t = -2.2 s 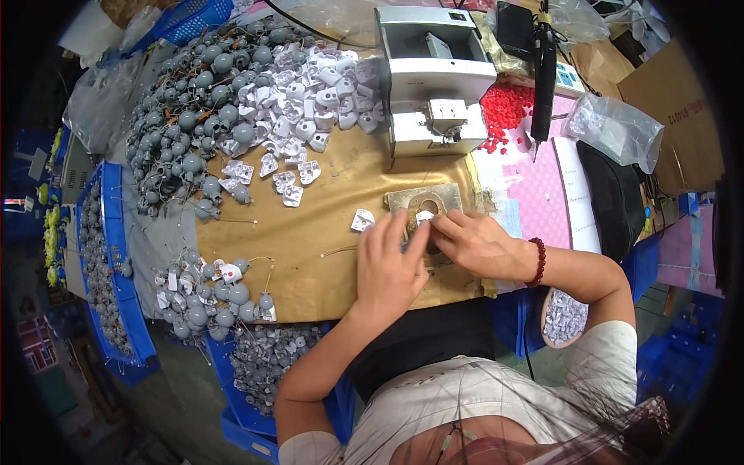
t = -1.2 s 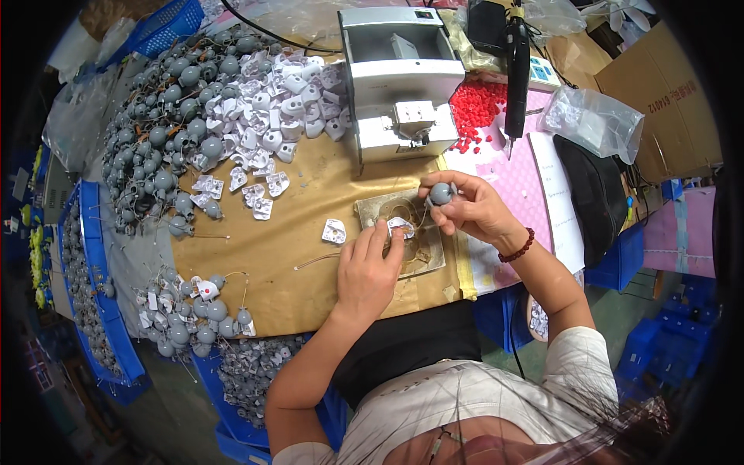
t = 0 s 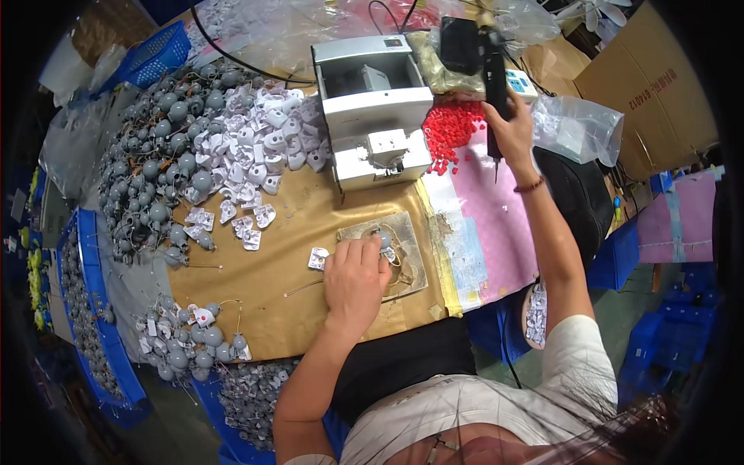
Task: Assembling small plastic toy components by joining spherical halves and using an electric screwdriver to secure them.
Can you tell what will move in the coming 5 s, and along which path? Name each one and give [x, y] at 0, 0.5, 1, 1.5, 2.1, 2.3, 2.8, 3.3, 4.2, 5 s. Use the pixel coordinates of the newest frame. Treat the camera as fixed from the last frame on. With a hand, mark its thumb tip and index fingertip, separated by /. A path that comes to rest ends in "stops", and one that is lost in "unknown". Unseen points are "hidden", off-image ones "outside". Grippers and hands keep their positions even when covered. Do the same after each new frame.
black electric screwdriver: [495, 93] [442, 66] [426, 135] [455, 184] [455, 213] [459, 123] [465, 101] stops
left hand: [381, 262]/[378, 240] [383, 261]/[378, 241] [383, 262]/[377, 241] [383, 262]/[377, 249] [385, 260]/[377, 246] [381, 262]/[371, 241] [381, 267]/[375, 247] [384, 263]/[379, 243] [233, 279]/[223, 263] [303, 277]/[301, 267]
right hand: [483, 104]/[502, 86] [378, 92]/[390, 72] [370, 206]/[379, 169] [375, 242]/[397, 155] [375, 256]/[377, 205] [405, 188]/[417, 151] [421, 198]/[418, 180] [383, 197]/[379, 201] [455, 177]/[446, 164] [440, 177]/[440, 169]

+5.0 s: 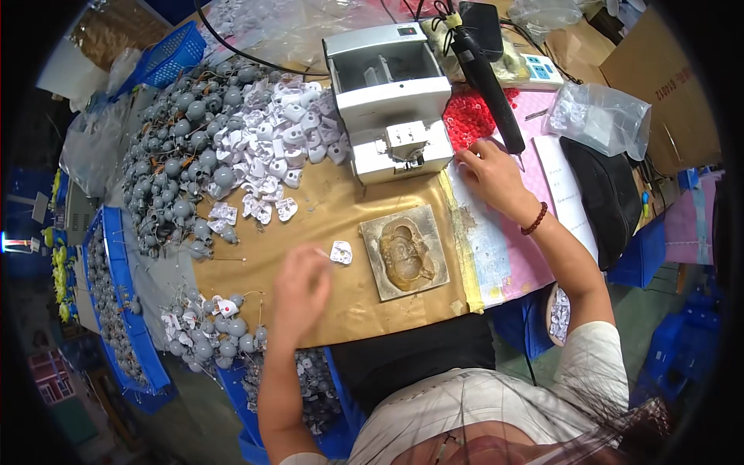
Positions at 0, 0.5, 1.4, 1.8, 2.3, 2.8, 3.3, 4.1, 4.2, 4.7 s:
white plastic shell: [341, 252] [361, 251] [400, 248] [386, 268] [386, 268] [394, 246] stops
grey wired ball assembly: hidden hidden hidden [204, 180] [364, 295] [386, 277] [389, 266] [455, 218] [454, 215] [420, 224]
left hand: [323, 271]/[321, 261] [393, 271]/[401, 255] [203, 245]/[199, 237] [173, 216]/[194, 220] [300, 300]/[324, 284] [397, 285]/[379, 263] [392, 276]/[386, 250] [391, 274]/[399, 252] stops
right hand: [462, 168]/[463, 159] [454, 194]/[456, 187] [417, 256]/[408, 244] [411, 236]/[401, 203] [400, 269]/[381, 250] [418, 266]/[402, 251] [429, 271]/[421, 260] [451, 224]/[443, 209] [447, 220]/[442, 209] [428, 233]/[410, 218]

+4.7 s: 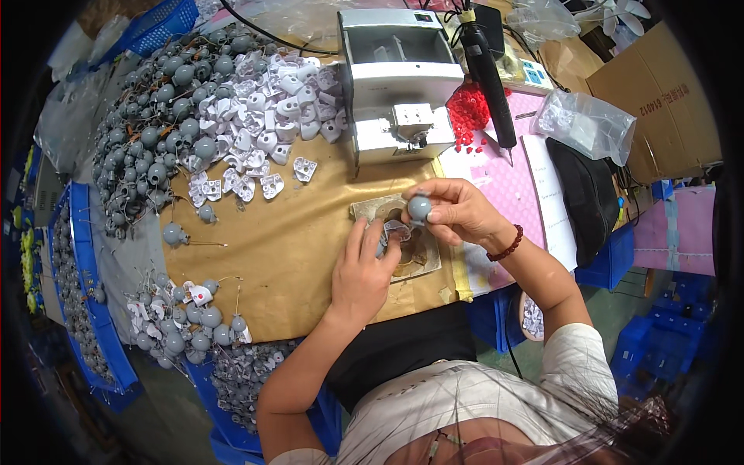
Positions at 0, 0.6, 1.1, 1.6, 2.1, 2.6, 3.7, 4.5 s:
black electric screwdriver: [487, 84] [487, 84] [490, 77] [499, 42] [473, 103] [495, 182] [517, 82] [498, 78]
grey wired ball assembly: [418, 208] [399, 216] [400, 216] [401, 219] [398, 217] hidden [401, 225] [404, 221]
left hand: [383, 260]/[393, 239] [394, 244]/[392, 221] [394, 240]/[393, 219] stops
right hand: [431, 216]/[410, 201] [395, 231]/[402, 191] [486, 91]/[502, 67] [433, 49]/[451, 25] [399, 171]/[412, 136] [400, 225]/[406, 169] [510, 103]/[518, 83] [399, 172]/[397, 179]

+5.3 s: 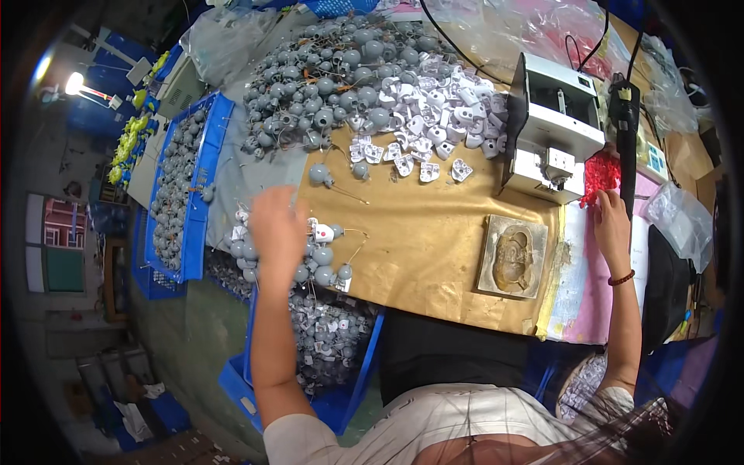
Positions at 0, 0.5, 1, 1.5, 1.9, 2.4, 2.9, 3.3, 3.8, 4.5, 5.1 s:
white plastic shell: hidden [409, 177] [432, 248] [517, 258] [510, 257] stops
grey wired ball assembly: [320, 174] [320, 174] [320, 174] [320, 174] [320, 174] [320, 174] [339, 174] [448, 253] [484, 285] [531, 274] [567, 263]
left hand: [298, 206]/[289, 188] [398, 178]/[398, 165] [428, 250]/[431, 239] [508, 268]/[521, 247] [506, 267]/[511, 250] [457, 237]/[454, 205] [351, 183]/[339, 159] [469, 270]/[460, 236] [487, 294]/[492, 273] [486, 278]/[506, 254] [498, 270]/[507, 255]
right hand: [600, 207]/[600, 192] [595, 201]/[595, 194] [597, 201]/[598, 194] [548, 249]/[549, 241] [526, 260]/[534, 255] [516, 271]/[515, 259] [523, 263]/[529, 235] [506, 256]/[498, 230] [519, 274]/[513, 255] [523, 282]/[518, 269] [551, 264]/[557, 252]

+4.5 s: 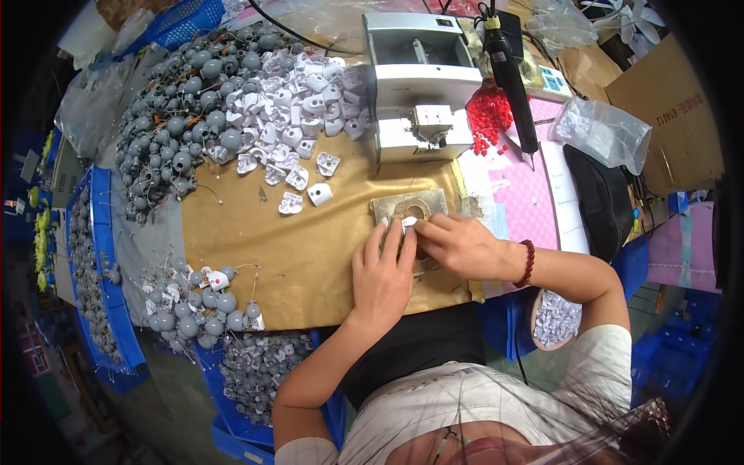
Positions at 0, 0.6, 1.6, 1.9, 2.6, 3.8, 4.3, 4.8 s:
black electric screwdriver: [511, 88] [511, 88] [511, 88] [511, 88] [574, 73] [513, 170] [521, 179] [529, 204]
grey wired ball assembly: [443, 242] [480, 217] [415, 214] [414, 215] [417, 215] hidden [414, 216] [414, 216]
left hand: [397, 264]/[407, 233] [405, 251]/[409, 233] [405, 252]/[408, 230] [410, 242]/[411, 217] stops
right hand: [438, 253]/[428, 242] [464, 223]/[465, 209] [413, 230]/[423, 199] [457, 163]/[466, 129] [502, 74]/[521, 28] [419, 215]/[427, 152] [420, 220]/[429, 158] [425, 228]/[433, 179]

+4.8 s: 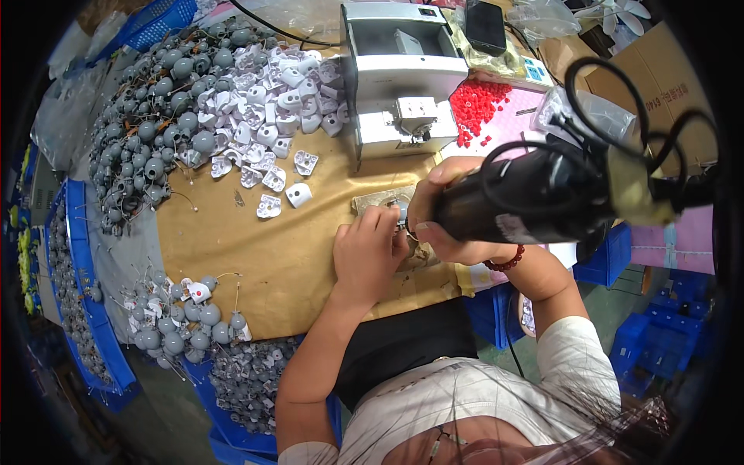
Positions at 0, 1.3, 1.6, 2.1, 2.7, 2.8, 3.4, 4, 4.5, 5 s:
black electric screwdriver: [529, 200] [494, 78] stops
white plastic shell: [269, 206] [269, 206] [269, 206] [269, 206] [269, 206] [269, 206] [291, 247] [400, 227] [394, 226] [408, 228]
grey wired ball assembly: hidden hidden hidden hidden [204, 141] [204, 141] [204, 141] [204, 141] [186, 123] [157, 95]
left hand: [397, 237]/[397, 212] [397, 241]/[391, 219] [398, 239]/[394, 220] [397, 241]/[389, 218] [218, 262]/[200, 241] [265, 232]/[251, 210] [293, 266]/[289, 247] [400, 244]/[390, 213] [202, 158]/[206, 134] [188, 111]/[168, 68]
right hand: [416, 226]/[426, 175] [443, 179]/[438, 160] [396, 193]/[392, 192] [409, 163]/[398, 168] [489, 150]/[483, 136] [486, 149]/[478, 137] [482, 151]/[477, 144] [416, 229]/[411, 219] [409, 240]/[399, 229] [427, 200]/[424, 169]

